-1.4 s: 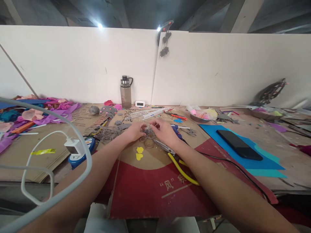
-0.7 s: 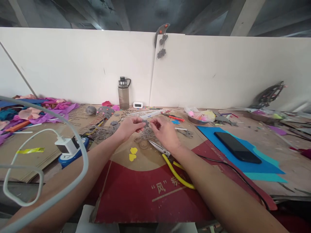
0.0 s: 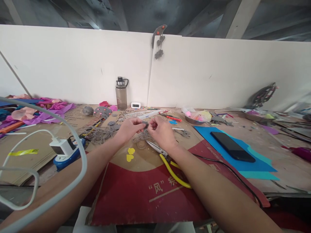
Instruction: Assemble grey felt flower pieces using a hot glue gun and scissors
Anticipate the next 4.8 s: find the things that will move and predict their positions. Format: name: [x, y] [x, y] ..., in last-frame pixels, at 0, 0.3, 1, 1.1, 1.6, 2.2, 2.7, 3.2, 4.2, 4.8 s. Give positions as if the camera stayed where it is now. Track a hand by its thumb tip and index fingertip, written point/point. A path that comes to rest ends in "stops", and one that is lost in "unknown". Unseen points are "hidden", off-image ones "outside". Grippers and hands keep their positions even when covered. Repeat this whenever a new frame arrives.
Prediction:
small grey felt flower piece: [146, 125] [144, 124] [142, 124] [142, 124] [145, 123] [147, 124] [140, 119] [136, 115] [145, 123] [144, 122]
left hand: [146, 126]/[144, 127] [145, 123]/[142, 125] [145, 122]/[141, 124] [145, 122]/[141, 123] [148, 125]/[145, 125] [149, 125]/[147, 126] [142, 119]/[141, 120] [140, 118]/[134, 120] [146, 128]/[143, 128] [147, 126]/[145, 125]
right hand: [152, 126]/[151, 126] [153, 123]/[151, 124] [158, 119]/[159, 119] [158, 119]/[159, 117] [150, 125]/[149, 126] [152, 124]/[151, 126] [164, 119]/[160, 120] [171, 147]/[171, 149] [150, 122]/[149, 124] [157, 116]/[154, 115]

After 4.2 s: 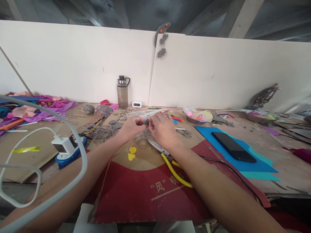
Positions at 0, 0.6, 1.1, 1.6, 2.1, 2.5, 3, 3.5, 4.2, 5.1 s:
small grey felt flower piece: [146, 122] [146, 121] [149, 124] [144, 118] [136, 114] [135, 111] [135, 109] [139, 113] [138, 112] [136, 112]
scissors with yellow and red handles: [169, 160] [169, 160] [169, 160] [169, 160] [171, 160] [166, 125] [155, 130] [156, 131] [159, 130] [156, 133]
left hand: [148, 127]/[145, 127] [148, 125]/[147, 124] [150, 125]/[148, 128] [146, 119]/[143, 122] [139, 114]/[135, 117] [138, 111]/[135, 114] [137, 109]/[134, 110] [142, 113]/[141, 114] [141, 113]/[139, 115] [138, 114]/[137, 114]
right hand: [152, 122]/[150, 123] [159, 116]/[156, 114] [154, 119]/[155, 123] [163, 129]/[163, 132] [182, 167]/[171, 153] [161, 133]/[159, 121] [146, 132]/[149, 133] [147, 130]/[150, 134] [151, 130]/[152, 133] [149, 134]/[150, 139]

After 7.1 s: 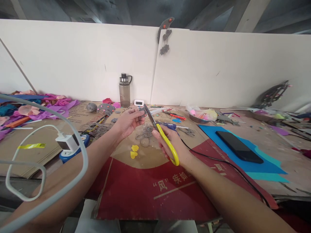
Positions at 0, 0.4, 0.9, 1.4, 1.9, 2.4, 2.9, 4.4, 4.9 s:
small grey felt flower piece: [142, 110] [141, 110] [140, 109] [139, 109] [137, 108] stops
left hand: [145, 112]/[143, 114] [144, 111]/[142, 112] [143, 110]/[140, 111] [143, 110]/[138, 112] [143, 110]/[137, 111] [141, 109]/[137, 111] [141, 108]/[136, 111] [141, 111]/[137, 113] [139, 110]/[135, 111]
right hand: [153, 131]/[156, 136] [154, 132]/[155, 135] [152, 134]/[155, 138] [155, 131]/[156, 135] [153, 134]/[157, 137] [156, 133]/[159, 127] [161, 134]/[161, 124] [159, 134]/[159, 128] [157, 132]/[158, 126]

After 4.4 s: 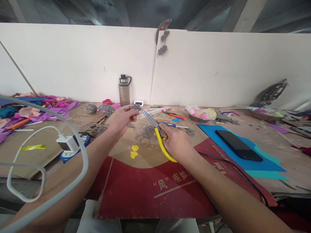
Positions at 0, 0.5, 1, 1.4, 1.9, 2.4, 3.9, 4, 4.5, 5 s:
small grey felt flower piece: [136, 107] [135, 106] [136, 106] [136, 106] [136, 106] [137, 108] [141, 109] [141, 110] [136, 108] [136, 107]
left hand: [140, 111]/[136, 113] [138, 110]/[135, 111] [139, 110]/[134, 113] [140, 110]/[135, 113] [140, 110]/[135, 113] [139, 111]/[135, 113] [145, 115]/[143, 106] [145, 116]/[144, 107] [137, 104]/[136, 111] [140, 107]/[136, 114]
right hand: [158, 133]/[159, 128] [156, 132]/[157, 126] [160, 134]/[158, 126] [162, 134]/[159, 126] [162, 134]/[159, 127] [160, 133]/[157, 127] [155, 134]/[157, 136] [154, 134]/[157, 137] [155, 133]/[159, 136] [154, 134]/[157, 136]

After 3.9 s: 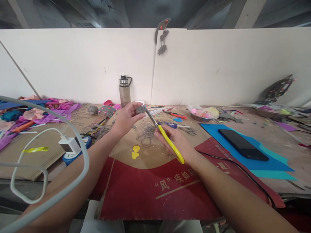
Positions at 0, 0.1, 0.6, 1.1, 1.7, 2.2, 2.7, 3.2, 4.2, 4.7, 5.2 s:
left hand: [146, 115]/[143, 106] [146, 116]/[144, 107] [138, 104]/[137, 112] [140, 108]/[137, 114] [140, 108]/[134, 115] [139, 108]/[134, 115] [140, 108]/[135, 116] [140, 108]/[135, 116] [141, 110]/[141, 110] [143, 111]/[139, 110] [144, 112]/[140, 111]

